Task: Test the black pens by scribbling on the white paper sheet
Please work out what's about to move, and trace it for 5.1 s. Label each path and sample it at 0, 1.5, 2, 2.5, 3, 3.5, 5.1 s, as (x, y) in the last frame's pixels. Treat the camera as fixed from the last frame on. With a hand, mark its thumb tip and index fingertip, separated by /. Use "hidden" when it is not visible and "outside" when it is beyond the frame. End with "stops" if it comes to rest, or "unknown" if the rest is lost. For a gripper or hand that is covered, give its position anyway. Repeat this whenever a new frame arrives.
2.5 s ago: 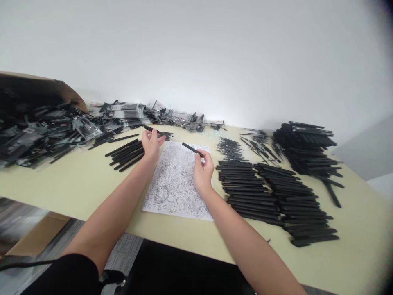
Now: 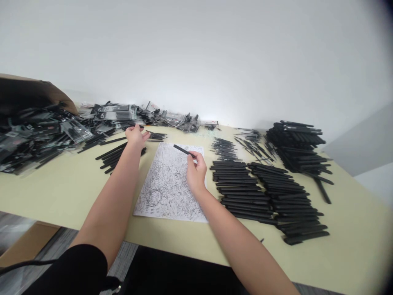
black pen cap section: hidden (151, 131) (155, 132) (162, 130) (177, 121) hidden hidden
left hand: (138, 124)/(137, 126) (151, 128)/(149, 130) (154, 128)/(153, 132) (165, 130)/(162, 132) (182, 127)/(177, 116) (248, 154)/(253, 148) (237, 140)/(239, 140)

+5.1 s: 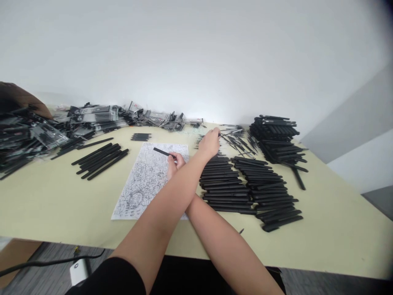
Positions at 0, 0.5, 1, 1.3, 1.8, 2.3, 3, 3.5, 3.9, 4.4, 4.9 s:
black pen barrel: (165, 153) (168, 152) (171, 151) (172, 151) (172, 150) (172, 150) (171, 150) (171, 150) (171, 150) (165, 153) (156, 160)
black pen cap section: hidden (196, 131) (146, 149) (155, 154) (156, 154) (156, 152) (155, 152) (154, 152) (154, 154) (125, 144) (117, 144)
left hand: (218, 137)/(220, 136) (211, 133)/(203, 127) (157, 146)/(154, 142) (162, 155)/(160, 149) (164, 156)/(159, 153) (166, 157)/(159, 154) (166, 156)/(159, 153) (167, 154)/(158, 153) (163, 153)/(157, 153) (135, 141)/(125, 140) (127, 142)/(117, 141)

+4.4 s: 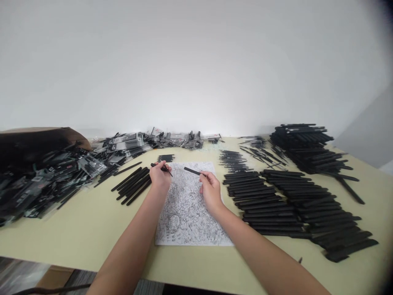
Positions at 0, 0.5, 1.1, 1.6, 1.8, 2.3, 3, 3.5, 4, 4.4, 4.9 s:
black pen barrel: (195, 172) (187, 179) (184, 181) (184, 178) (187, 177) (186, 177) (185, 178) (185, 178) (186, 178) (185, 180) (187, 181)
black pen cap section: (157, 166) (150, 167) (149, 168) (163, 167) (170, 168) (157, 164) (160, 164) (161, 164) (164, 166) (169, 168) (173, 170)
thin pen refill: (168, 171) (162, 169) (161, 170) (170, 168) (175, 166) (172, 167) (171, 169) (171, 170) (173, 171) hidden hidden
left hand: (165, 163)/(157, 163) (157, 164)/(150, 165) (155, 165)/(148, 166) (167, 162)/(161, 163) (172, 162)/(168, 162) (148, 162)/(155, 163) (151, 160)/(156, 162) (153, 157)/(158, 161) (156, 158)/(160, 161) (162, 159)/(166, 163) (167, 158)/(171, 165)
right hand: (200, 174)/(199, 174) (194, 180)/(191, 180) (190, 184)/(186, 183) (188, 185)/(185, 182) (190, 182)/(187, 182) (191, 182)/(188, 182) (190, 183)/(188, 182) (190, 183)/(188, 183) (191, 183)/(188, 183) (188, 185)/(185, 182) (188, 185)/(185, 183)

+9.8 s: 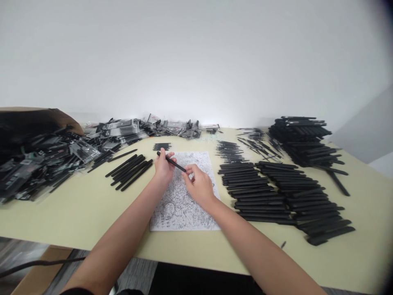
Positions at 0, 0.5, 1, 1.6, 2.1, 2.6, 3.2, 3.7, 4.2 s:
black pen barrel: (179, 167) (180, 168) (181, 169) (179, 167) (180, 168) (163, 150) (138, 175) (145, 171) (145, 171)
black pen cap section: (170, 160) (170, 161) (171, 161) (170, 159) (171, 160) (162, 147) (124, 186) (135, 180) (135, 180)
left hand: (163, 146)/(165, 152) (163, 146)/(165, 153) (165, 144)/(166, 152) (167, 145)/(169, 151) (167, 145)/(169, 151) (171, 147)/(171, 148) (158, 162)/(159, 161) (175, 157)/(180, 152) (241, 223)/(238, 215)
right hand: (184, 173)/(184, 170) (183, 173)/(184, 172) (183, 173)/(184, 173) (185, 171)/(185, 177) (183, 173)/(185, 175) (180, 177)/(183, 177) (182, 176)/(184, 180) (184, 177)/(185, 180) unknown

